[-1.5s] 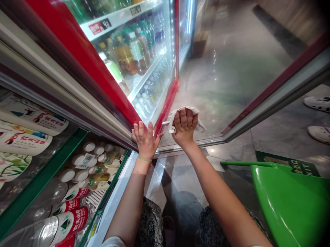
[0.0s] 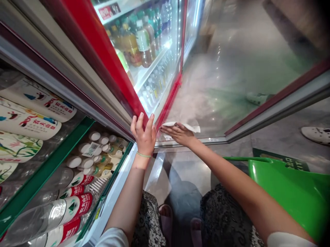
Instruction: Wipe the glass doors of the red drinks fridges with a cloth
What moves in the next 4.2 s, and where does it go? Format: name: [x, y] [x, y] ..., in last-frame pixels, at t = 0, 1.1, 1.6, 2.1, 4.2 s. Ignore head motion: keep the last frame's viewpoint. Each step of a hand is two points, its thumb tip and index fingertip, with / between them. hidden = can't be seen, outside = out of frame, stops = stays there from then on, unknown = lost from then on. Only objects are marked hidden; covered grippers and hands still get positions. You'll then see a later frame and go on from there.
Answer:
white cloth: [185, 127] [201, 130] [239, 119] [224, 124] [191, 140]
red-framed glass fridge door: [191, 55] [195, 68] [199, 55] [200, 48] [187, 80]
left hand: [153, 127]/[153, 116] [168, 131]/[165, 119] [184, 124]/[178, 111] [185, 123]/[178, 111] [161, 132]/[160, 122]
right hand: [173, 131]/[161, 129] [196, 137]/[184, 134] [225, 126]/[222, 117] [216, 130]/[217, 117] [186, 149]/[180, 146]

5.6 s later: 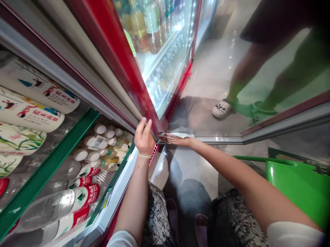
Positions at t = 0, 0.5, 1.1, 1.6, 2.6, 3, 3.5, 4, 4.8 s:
white cloth: [179, 136] [178, 129] [187, 127] [190, 125] [235, 124] [239, 123] [257, 119] [254, 107] hidden
red-framed glass fridge door: [206, 58] [208, 57] [213, 53] [215, 48] [221, 28] [223, 28] [225, 29] [216, 32] outside
left hand: [146, 130]/[151, 120] [149, 130]/[152, 121] [157, 127]/[160, 117] [155, 126]/[158, 115] [164, 126]/[169, 116] [185, 130]/[197, 120] [186, 129]/[198, 120] [185, 128]/[193, 119] [224, 55]/[252, 20]
right hand: [163, 145]/[159, 137] [170, 135]/[158, 134] [183, 133]/[170, 132] [185, 131]/[170, 128] [230, 128]/[215, 123] [230, 130]/[219, 123] [237, 126]/[240, 114] [229, 119]/[224, 106] unknown

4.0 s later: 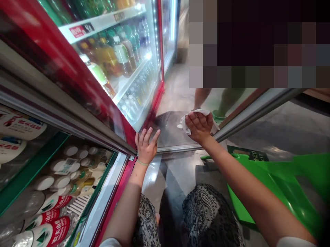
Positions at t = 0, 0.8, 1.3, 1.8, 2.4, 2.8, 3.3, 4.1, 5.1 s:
white cloth: [198, 119] [285, 71] hidden hidden hidden hidden hidden hidden hidden
red-framed glass fridge door: [168, 69] [180, 31] outside hidden hidden hidden hidden hidden hidden
left hand: [153, 140]/[158, 132] [148, 100]/[156, 84] unknown
right hand: [186, 128]/[180, 120] [301, 43]/[265, 38] unknown

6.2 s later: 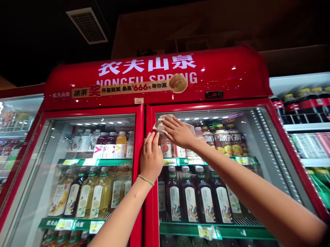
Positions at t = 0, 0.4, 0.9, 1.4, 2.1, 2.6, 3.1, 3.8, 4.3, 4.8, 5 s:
white cloth: [170, 127] [176, 124] [177, 125] [197, 116] [239, 120] [249, 123] [258, 123] [271, 134] [281, 132] [278, 127] [266, 130]
left hand: [158, 147]/[160, 133] [159, 146]/[160, 133] [161, 147]/[163, 134] [168, 148]/[169, 135] [196, 130]/[191, 120] [201, 131]/[196, 120] [204, 132]/[198, 120] [206, 132]/[199, 120] [208, 131]/[199, 120] [206, 132]/[201, 120] [204, 133]/[199, 120]
right hand: [166, 133]/[162, 124] [167, 128]/[165, 121] [174, 128]/[168, 119] [189, 127]/[183, 115] [230, 117]/[225, 112] [242, 119]/[238, 107] [249, 124]/[245, 110] [260, 131]/[260, 116] [265, 134]/[261, 119] [267, 129]/[262, 116] [253, 131]/[247, 117]

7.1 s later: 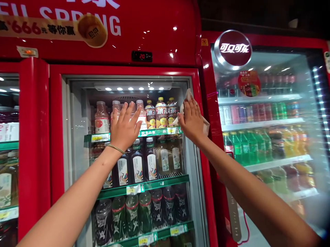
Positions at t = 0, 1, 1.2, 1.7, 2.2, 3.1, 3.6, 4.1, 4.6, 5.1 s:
white cloth: [192, 115] [162, 113] [161, 126] [143, 123] [138, 119] [100, 117] [87, 135] [67, 135] [84, 124] [113, 115]
left hand: [140, 121]/[141, 107] [129, 120]/[132, 109] [123, 123]/[125, 111] [103, 135]/[106, 122] [87, 137]/[86, 122] [36, 142]/[37, 124] [34, 143]/[38, 125] [35, 142]/[43, 126] stops
right hand: [178, 117]/[184, 101] [151, 113]/[152, 98] [147, 130]/[142, 114] [131, 128]/[126, 110] [124, 124]/[121, 106] [80, 121]/[81, 104] [71, 141]/[66, 123] [59, 140]/[45, 123] [71, 127]/[75, 108] [97, 113]/[105, 98]

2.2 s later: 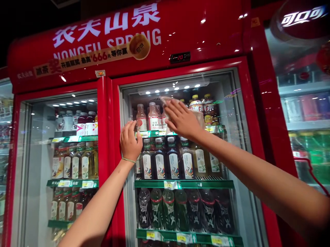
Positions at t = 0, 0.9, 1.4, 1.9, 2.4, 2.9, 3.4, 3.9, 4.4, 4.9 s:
white cloth: [180, 117] [149, 115] [139, 131] [126, 130] [137, 122] [158, 114] [153, 130] [131, 137] [215, 122] [124, 134]
left hand: [139, 132]/[138, 120] [109, 135]/[109, 122] [108, 135]/[109, 122] [108, 135]/[111, 123] [107, 135]/[110, 123] [107, 135]/[110, 123] [107, 135]/[110, 122] [107, 135]/[110, 123] [107, 135]/[109, 122] [104, 135]/[110, 124]
right hand: [168, 121]/[165, 106] [134, 119]/[133, 106] [128, 135]/[124, 121] [120, 134]/[113, 121] [127, 124]/[130, 110] [145, 113]/[150, 100] [144, 136]/[139, 121] [122, 143]/[115, 129] [202, 117]/[213, 105] [115, 140]/[113, 126]

